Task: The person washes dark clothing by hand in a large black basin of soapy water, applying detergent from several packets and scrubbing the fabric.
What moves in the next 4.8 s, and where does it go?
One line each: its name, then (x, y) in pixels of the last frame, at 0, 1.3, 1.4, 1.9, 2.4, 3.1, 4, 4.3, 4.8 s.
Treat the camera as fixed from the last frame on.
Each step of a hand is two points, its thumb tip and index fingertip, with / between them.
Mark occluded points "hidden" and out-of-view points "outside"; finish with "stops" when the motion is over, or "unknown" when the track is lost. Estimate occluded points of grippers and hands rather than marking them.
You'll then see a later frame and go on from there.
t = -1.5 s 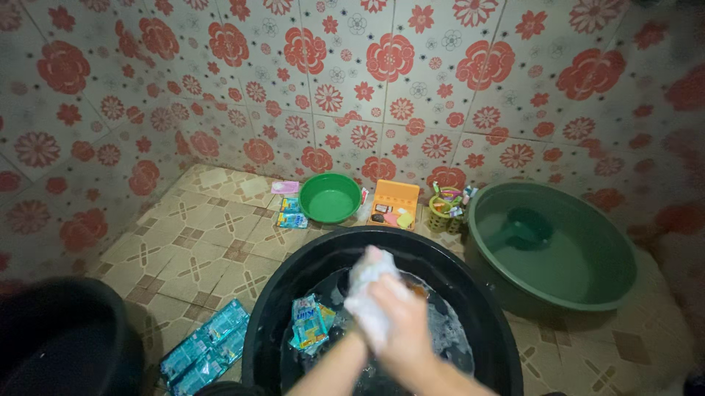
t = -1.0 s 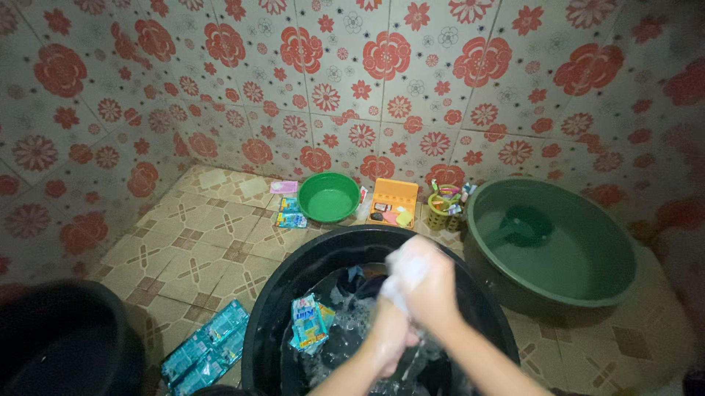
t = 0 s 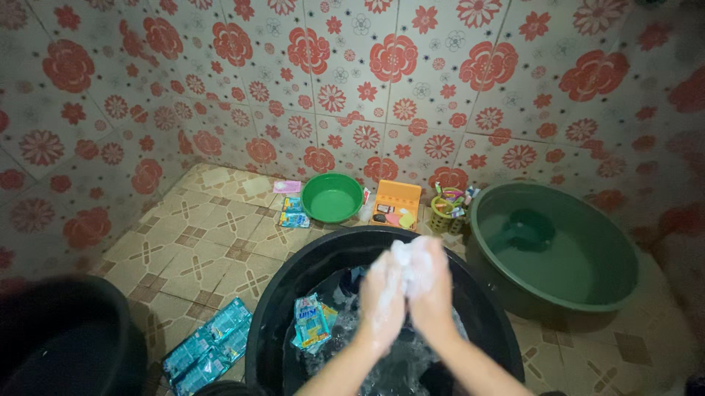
small white cloth: (409, 265) (420, 276) (412, 274) (386, 280) (416, 259) (381, 278) (390, 372) (399, 303) (409, 365)
left hand: (393, 257)/(403, 267) (412, 279)/(422, 297) (401, 268)/(412, 296) (370, 255)/(396, 267) (406, 276)/(411, 279) (363, 249)/(381, 261) (388, 348)/(387, 343) (379, 310)/(380, 304) (392, 349)/(388, 348)
right hand: (407, 259)/(410, 254) (406, 249)/(411, 263) (403, 267)/(405, 260) (374, 290)/(382, 285) (398, 263)/(398, 253) (368, 280)/(383, 290) (396, 355)/(394, 356) (424, 312)/(425, 289) (400, 321)/(403, 317)

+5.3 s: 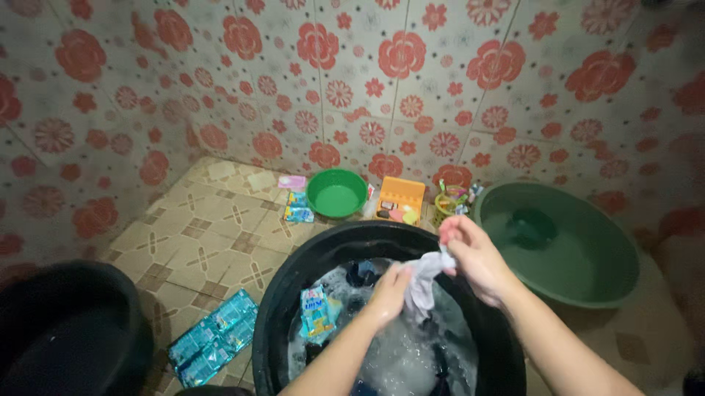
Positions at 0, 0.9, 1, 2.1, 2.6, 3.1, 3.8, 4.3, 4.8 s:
small white cloth: (424, 279) (419, 285) (426, 280) (414, 282) (521, 280) outside outside hidden hidden
left hand: (408, 270)/(410, 271) (438, 286)/(443, 283) (435, 284)/(442, 288) (396, 289)/(396, 266) (507, 327)/(509, 266) outside (654, 344)/(671, 296) (333, 369)/(326, 371) outside/(365, 386)
right hand: (445, 241)/(440, 233) (420, 269)/(410, 260) (425, 264)/(411, 253) (433, 261)/(423, 259) (517, 292)/(518, 265) outside outside outside/(384, 388) outside/(371, 391)

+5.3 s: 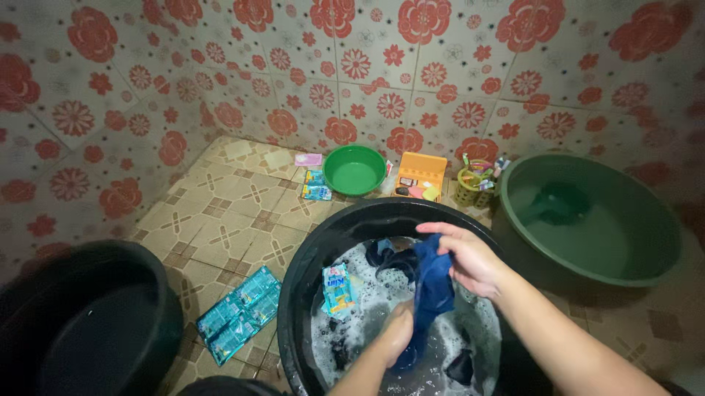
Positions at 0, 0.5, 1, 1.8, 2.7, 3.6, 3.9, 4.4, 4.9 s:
dark blue cloth: (431, 291) (401, 285) (391, 304) (430, 279) (430, 279) (430, 279) (430, 279) (406, 252) (401, 231)
blue Klin detergent packet: (337, 289) (337, 289) (333, 284) (405, 230) (422, 244) (418, 244) (369, 268) (335, 280) (334, 283)
left hand: (409, 305)/(420, 297) (381, 258)/(389, 257) (333, 291)/(333, 286) (394, 230)/(395, 215) (418, 230)/(421, 230) (404, 222)/(401, 231) (364, 261)/(362, 259) (315, 278)/(312, 269) (388, 234)/(401, 239)
right hand: (438, 251)/(419, 231) (401, 307)/(398, 283) (400, 313)/(399, 289) (417, 240)/(412, 218) (423, 228)/(417, 223) (419, 221)/(416, 219) (443, 215)/(426, 226) (403, 300)/(401, 270) (392, 231)/(397, 234)

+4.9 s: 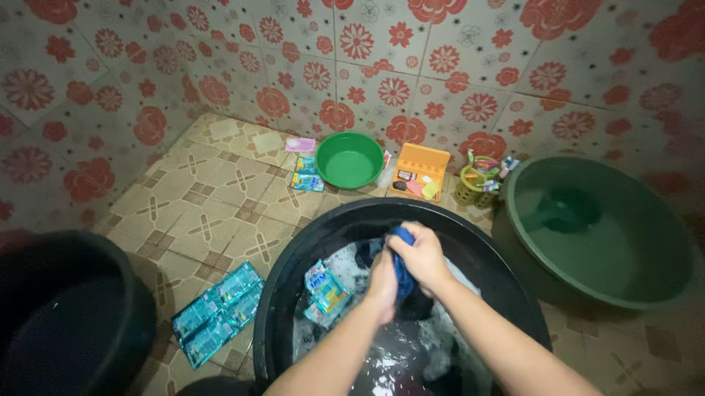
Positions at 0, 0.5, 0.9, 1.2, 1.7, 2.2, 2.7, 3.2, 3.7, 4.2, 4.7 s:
dark blue cloth: (401, 266) (455, 391) outside outside (474, 344) (486, 365) (468, 337) (517, 370) (499, 386) (468, 349) outside
left hand: (385, 242)/(399, 246) (406, 258)/(426, 267) (411, 256)/(431, 277) (432, 264)/(453, 292) (401, 234)/(415, 253) (389, 226)/(403, 237) (404, 234)/(422, 247) (438, 267)/(454, 290) (408, 243)/(427, 262) (396, 229)/(407, 251) (432, 258)/(445, 277)
right hand: (389, 241)/(395, 243) (426, 245)/(422, 246) (438, 248)/(433, 255) (437, 246)/(445, 256) (429, 269)/(436, 286) (419, 268)/(415, 257) (403, 262)/(423, 270) (444, 223)/(456, 241) (434, 239)/(435, 246) (406, 277)/(417, 288) (444, 236)/(444, 253)

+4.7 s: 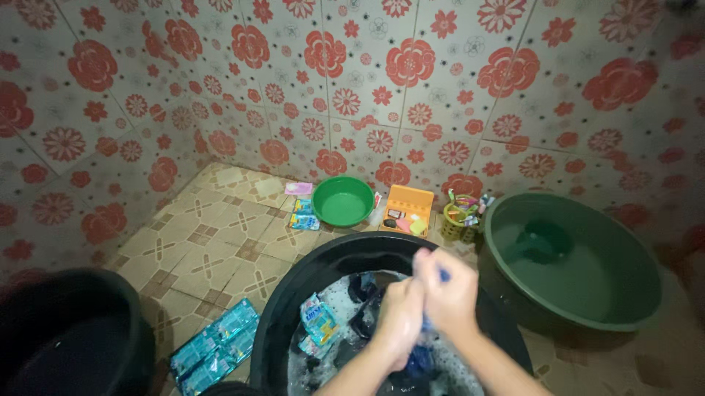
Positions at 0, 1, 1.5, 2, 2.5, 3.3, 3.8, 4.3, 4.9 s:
dark blue cloth: (426, 319) (418, 270) (416, 301) (414, 303) (381, 287) (390, 280) (416, 314) (423, 329) (425, 306)
left hand: (413, 277)/(425, 294) (410, 263)/(407, 271) (400, 263)/(415, 276) (394, 266)/(405, 277) (376, 251)/(385, 261) (380, 264)/(393, 268) (400, 269)/(407, 281) (401, 275)/(416, 291) (417, 272)/(418, 282)
right hand: (421, 256)/(423, 272) (426, 235)/(422, 233) (414, 256)/(415, 242) (409, 272)/(418, 263) (383, 292)/(395, 299) (391, 292)/(391, 286) (405, 269)/(417, 281) (404, 273)/(419, 281) (421, 256)/(425, 268)

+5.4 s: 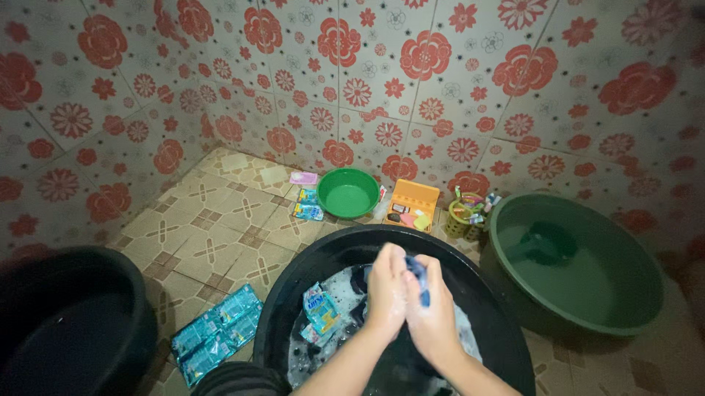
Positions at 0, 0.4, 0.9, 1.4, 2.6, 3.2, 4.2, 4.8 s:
dark blue cloth: (418, 279) (428, 332) (410, 276) (444, 314) (444, 316) (408, 305) (430, 325) (429, 275)
left hand: (404, 252)/(405, 266) (405, 254)/(416, 266) (401, 251)/(411, 265) (432, 261)/(438, 280) (443, 267)/(442, 281) (408, 247)/(414, 268) (426, 259)/(429, 274) (412, 252)/(419, 266)
right hand: (409, 276)/(417, 263) (423, 254)/(424, 260) (402, 280)/(417, 292) (443, 241)/(447, 265) (451, 227)/(455, 257) (406, 274)/(413, 290) (426, 228)/(434, 237) (432, 234)/(434, 234)

